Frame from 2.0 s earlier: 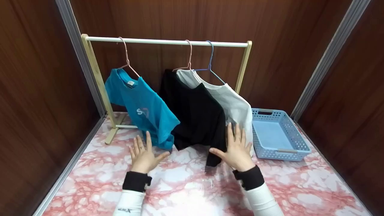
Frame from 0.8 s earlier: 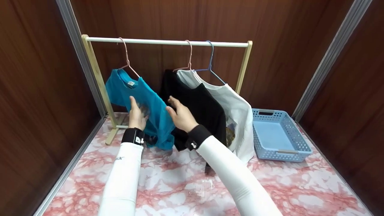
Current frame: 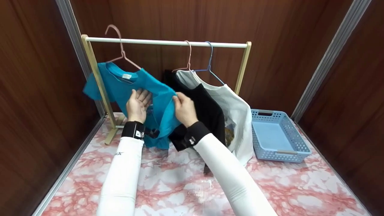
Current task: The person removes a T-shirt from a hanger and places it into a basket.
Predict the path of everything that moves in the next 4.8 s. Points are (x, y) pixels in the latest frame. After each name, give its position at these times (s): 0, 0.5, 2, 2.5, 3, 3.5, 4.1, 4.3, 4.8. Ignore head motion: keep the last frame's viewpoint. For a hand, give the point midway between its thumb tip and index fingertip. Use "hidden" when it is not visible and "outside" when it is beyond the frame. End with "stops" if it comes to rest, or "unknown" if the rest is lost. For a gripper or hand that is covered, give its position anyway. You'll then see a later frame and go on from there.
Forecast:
turquoise T-shirt: (150, 102) (168, 97) (177, 149) (171, 158) (172, 160) (170, 158) stops
pink hanger: (124, 57) (146, 41) (164, 120) (188, 137) (197, 144) (200, 143) (211, 134) (218, 128) (239, 132)
left hand: (141, 88) (158, 82) (133, 141) (152, 144) (158, 144) (148, 139) (147, 141) (149, 141) (152, 147)
right hand: (176, 94) (210, 91) (230, 140) (203, 140) (192, 146) (201, 144) (213, 133) (220, 129) (246, 127)

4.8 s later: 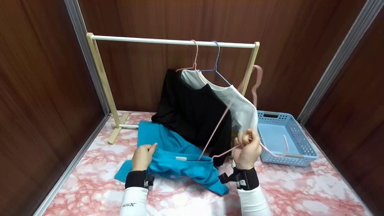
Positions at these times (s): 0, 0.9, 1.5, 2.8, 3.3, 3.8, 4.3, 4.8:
turquoise T-shirt: (172, 159) (157, 150) (157, 150) (168, 152) (194, 145) (186, 164) (182, 162) (193, 163)
pink hanger: (246, 135) (233, 139) (210, 135) (118, 90) (106, 69) (107, 60) (107, 57) (106, 62)
left hand: (156, 147) (204, 154) (183, 152) (120, 122) (110, 98) (110, 85) (110, 78) (108, 81)
right hand: (253, 130) (230, 142) (208, 139) (198, 148) (215, 113) (198, 140) (193, 156) (206, 151)

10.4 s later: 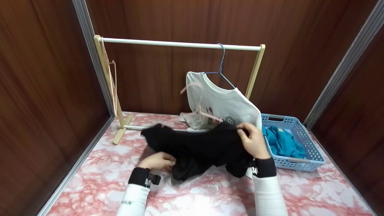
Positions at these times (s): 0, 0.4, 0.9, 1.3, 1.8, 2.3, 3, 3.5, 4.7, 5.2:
black shirt: (198, 148) (197, 156) (197, 157) (195, 159) (195, 159) (193, 159) (191, 159) (190, 161) (194, 163) (194, 163)
pink hanger: (199, 111) (194, 131) (196, 131) (210, 142) (212, 145) (218, 142) (241, 129) (253, 133) (223, 138) (188, 116)
left hand: (179, 160) (166, 139) (163, 144) (172, 147) (168, 141) (158, 138) (164, 143) (167, 145) (198, 154) (168, 142)
right hand: (240, 127) (238, 142) (236, 139) (214, 138) (210, 146) (219, 141) (245, 127) (262, 130) (220, 140) (209, 142)

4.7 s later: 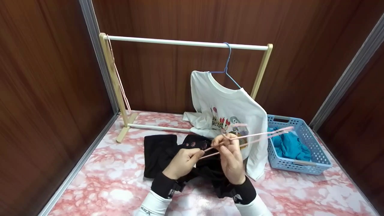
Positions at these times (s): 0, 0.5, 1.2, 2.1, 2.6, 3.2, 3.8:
black shirt: (204, 165) (204, 165) (195, 160) (183, 158) (182, 157) (183, 156) (189, 156)
pink hanger: (228, 139) (193, 116) (156, 102) (147, 71) (138, 59) (130, 59) (117, 62)
left hand: (202, 155) (172, 142) (152, 134) (151, 102) (144, 87) (137, 84) (128, 87)
right hand: (225, 141) (213, 143) (232, 152) (194, 144) (191, 153) (197, 151) (207, 146)

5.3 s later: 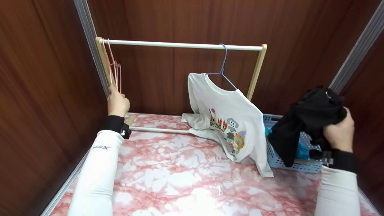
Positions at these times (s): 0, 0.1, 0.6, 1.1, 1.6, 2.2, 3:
black shirt: (309, 117) (309, 114) (289, 118) (279, 132) (281, 134) (290, 139) (290, 139)
white printed shirt: (226, 117) (226, 117) (226, 117) (226, 117) (226, 117) (226, 117) (215, 111)
blue hanger: (222, 73) (222, 73) (222, 73) (222, 73) (222, 73) (222, 73) (213, 73)
left hand: (121, 89) (122, 89) (128, 90) (134, 92) (169, 109) (195, 129) (220, 115)
right hand: (330, 109) (329, 103) (306, 114) (286, 132) (282, 137) (270, 116) (231, 110)

